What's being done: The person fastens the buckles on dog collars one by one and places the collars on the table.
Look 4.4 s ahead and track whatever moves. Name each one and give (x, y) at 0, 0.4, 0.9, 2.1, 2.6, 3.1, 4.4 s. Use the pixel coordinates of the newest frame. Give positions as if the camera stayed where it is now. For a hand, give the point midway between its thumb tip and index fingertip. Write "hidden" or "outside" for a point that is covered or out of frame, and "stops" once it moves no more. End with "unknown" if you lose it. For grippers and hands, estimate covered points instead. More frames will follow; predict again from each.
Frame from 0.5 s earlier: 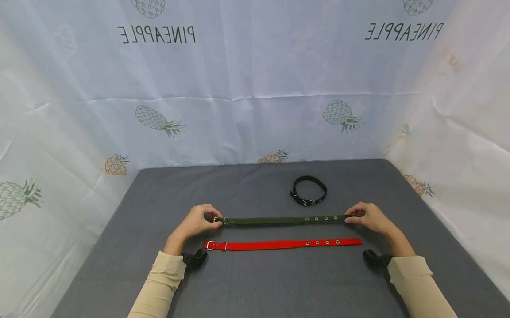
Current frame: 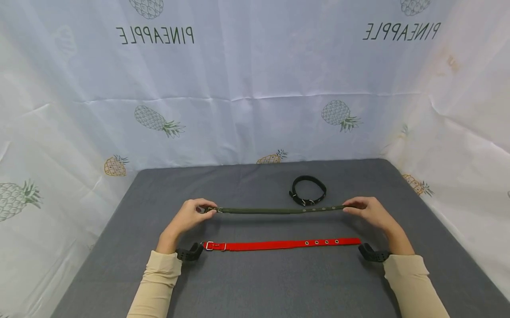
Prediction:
olive green dog collar: (277, 211) (277, 204) (276, 193) (273, 192) (273, 208) (273, 211) (274, 232)
left hand: (214, 213) (211, 207) (209, 203) (224, 193) (234, 195) (242, 194) (252, 186)
right hand: (346, 210) (347, 199) (348, 194) (330, 179) (309, 184) (299, 187) (278, 193)

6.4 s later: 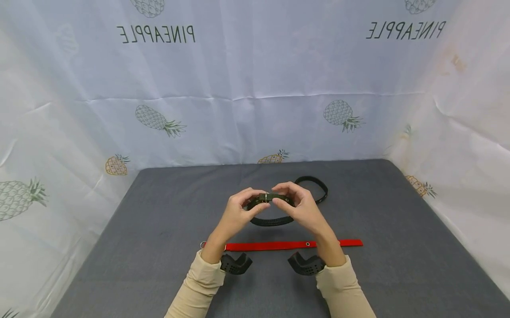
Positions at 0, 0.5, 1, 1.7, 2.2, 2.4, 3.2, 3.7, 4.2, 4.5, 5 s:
left hand: (269, 203) (270, 204) (268, 199) (265, 199) (269, 201) (268, 198) (266, 198) (265, 198) (264, 197) (262, 195) (260, 194)

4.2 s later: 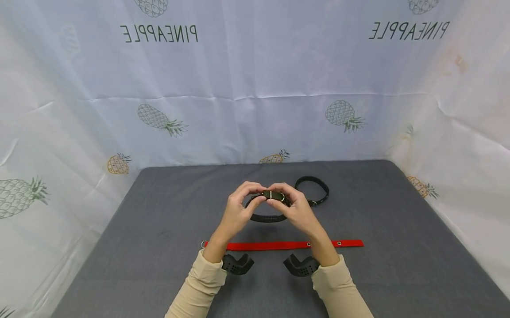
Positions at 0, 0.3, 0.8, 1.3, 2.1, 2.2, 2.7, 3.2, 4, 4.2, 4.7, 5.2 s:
olive green dog collar: (269, 218) (268, 217) (268, 218) (270, 221) (272, 224) (271, 222) (271, 224) (272, 227) stops
left hand: (266, 197) (264, 195) (262, 194) (258, 190) (249, 185) (249, 184) (258, 188) (270, 199) stops

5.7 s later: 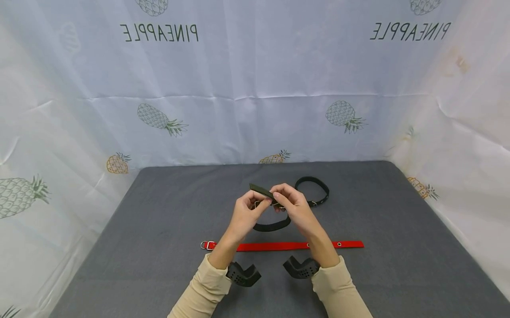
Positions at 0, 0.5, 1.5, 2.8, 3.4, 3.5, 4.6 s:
olive green dog collar: (271, 227) (273, 221) (270, 213) (267, 210) (267, 214) (267, 213) (262, 210)
left hand: (270, 201) (272, 198) (274, 204) (270, 203) (267, 202) (267, 202) (251, 189)
right hand: (272, 195) (283, 190) (282, 199) (278, 199) (279, 203) (279, 202) (284, 198)

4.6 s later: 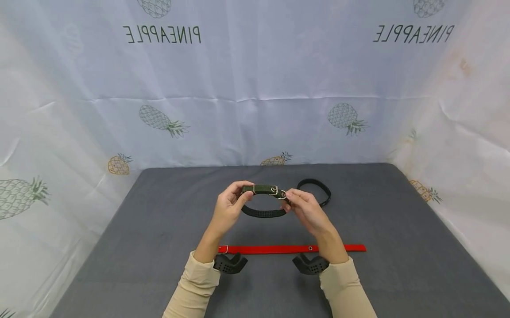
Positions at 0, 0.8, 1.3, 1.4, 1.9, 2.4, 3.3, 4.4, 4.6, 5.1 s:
olive green dog collar: (264, 212) (261, 209) (265, 201) (266, 198) (263, 185) stops
left hand: (253, 191) (249, 189) (232, 190) (231, 192) (229, 206) (224, 212) stops
right hand: (286, 201) (277, 196) (280, 191) (280, 191) (275, 190) (271, 192) (268, 197) (264, 204) stops

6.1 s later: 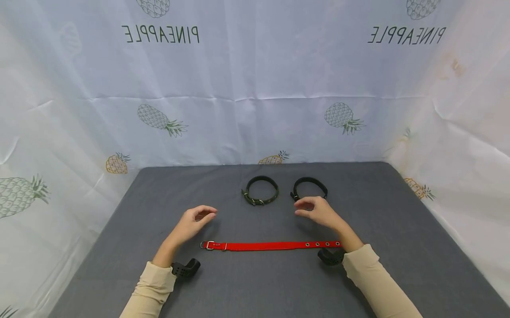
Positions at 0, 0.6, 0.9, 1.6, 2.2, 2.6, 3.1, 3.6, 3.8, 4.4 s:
red dog collar: (282, 246) (282, 246) (282, 246) (283, 245) (281, 240) (280, 230) (281, 220) (282, 199) (283, 193) (279, 196)
left hand: (214, 217) (211, 231) (212, 238) (214, 249) (214, 242) (212, 228) (210, 215) (212, 204) (214, 202) (222, 192)
right hand: (296, 211) (334, 230) (341, 238) (345, 247) (346, 243) (345, 232) (346, 217) (347, 202) (346, 194) (328, 185)

